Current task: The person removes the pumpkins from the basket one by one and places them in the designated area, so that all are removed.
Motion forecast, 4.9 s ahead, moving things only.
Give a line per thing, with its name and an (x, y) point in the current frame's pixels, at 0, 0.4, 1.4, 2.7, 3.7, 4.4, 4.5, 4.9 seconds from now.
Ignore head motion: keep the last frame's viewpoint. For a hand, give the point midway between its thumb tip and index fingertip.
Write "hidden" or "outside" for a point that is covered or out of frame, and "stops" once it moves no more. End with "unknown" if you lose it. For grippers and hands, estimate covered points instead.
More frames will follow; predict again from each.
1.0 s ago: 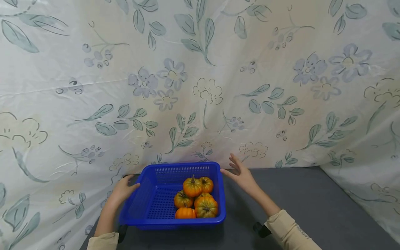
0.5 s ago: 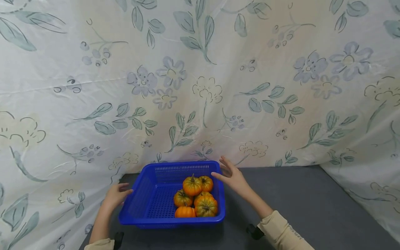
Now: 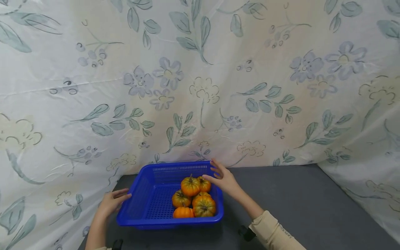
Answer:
right hand: (210, 167) (203, 169) (194, 177) (191, 183) stops

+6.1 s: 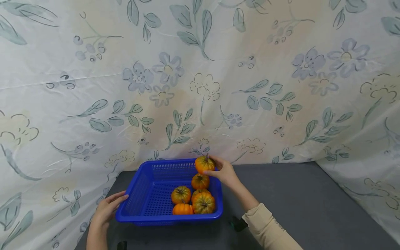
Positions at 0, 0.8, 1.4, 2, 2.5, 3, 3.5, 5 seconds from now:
orange and green mini pumpkin: (204, 165) (225, 162) (232, 166) (235, 172) (236, 177) stops
right hand: (208, 164) (228, 160) (236, 165) (239, 172) (240, 175) (240, 176) (239, 176) (227, 167)

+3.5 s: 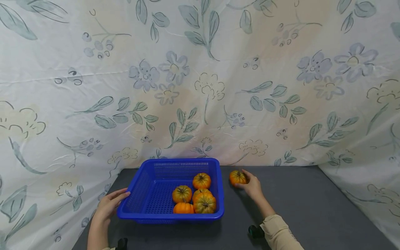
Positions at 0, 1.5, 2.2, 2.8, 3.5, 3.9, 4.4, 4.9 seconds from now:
right hand: (241, 178) (229, 168) (217, 172) (205, 184) (201, 195) (201, 197) (201, 199) (202, 202)

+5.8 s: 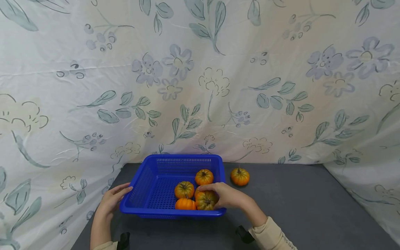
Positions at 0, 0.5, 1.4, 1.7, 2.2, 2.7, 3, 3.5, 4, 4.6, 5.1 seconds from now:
orange and green mini pumpkin: (207, 201) (205, 200) (202, 200) (201, 199) (200, 196) (207, 187) (211, 182) (223, 172) (238, 168) (254, 167) (261, 172)
right hand: (207, 201) (207, 199) (205, 200) (204, 199) (205, 194) (211, 186) (215, 181) (228, 172) (243, 168) (260, 167) (267, 174)

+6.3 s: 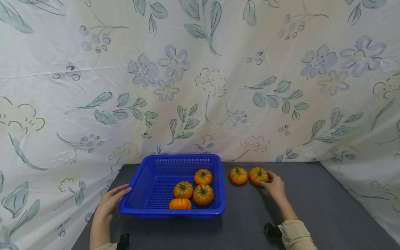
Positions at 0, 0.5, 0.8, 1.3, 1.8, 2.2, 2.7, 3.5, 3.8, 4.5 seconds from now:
right hand: (266, 177) (265, 176) (265, 175) (260, 168) (244, 163) (232, 164) (218, 169) (195, 183) (187, 190) (182, 200)

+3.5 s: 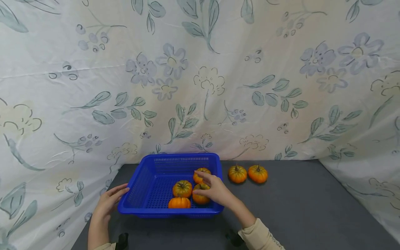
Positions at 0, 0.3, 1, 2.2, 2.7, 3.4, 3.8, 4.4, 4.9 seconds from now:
bright orange mini pumpkin: (179, 203) (179, 203) (179, 203) (179, 203) (178, 204) (178, 204) (179, 203) (180, 200) (182, 194)
right hand: (194, 182) (186, 189) (182, 199) (180, 199) (184, 204) (186, 205) (183, 205) (184, 197) (187, 190)

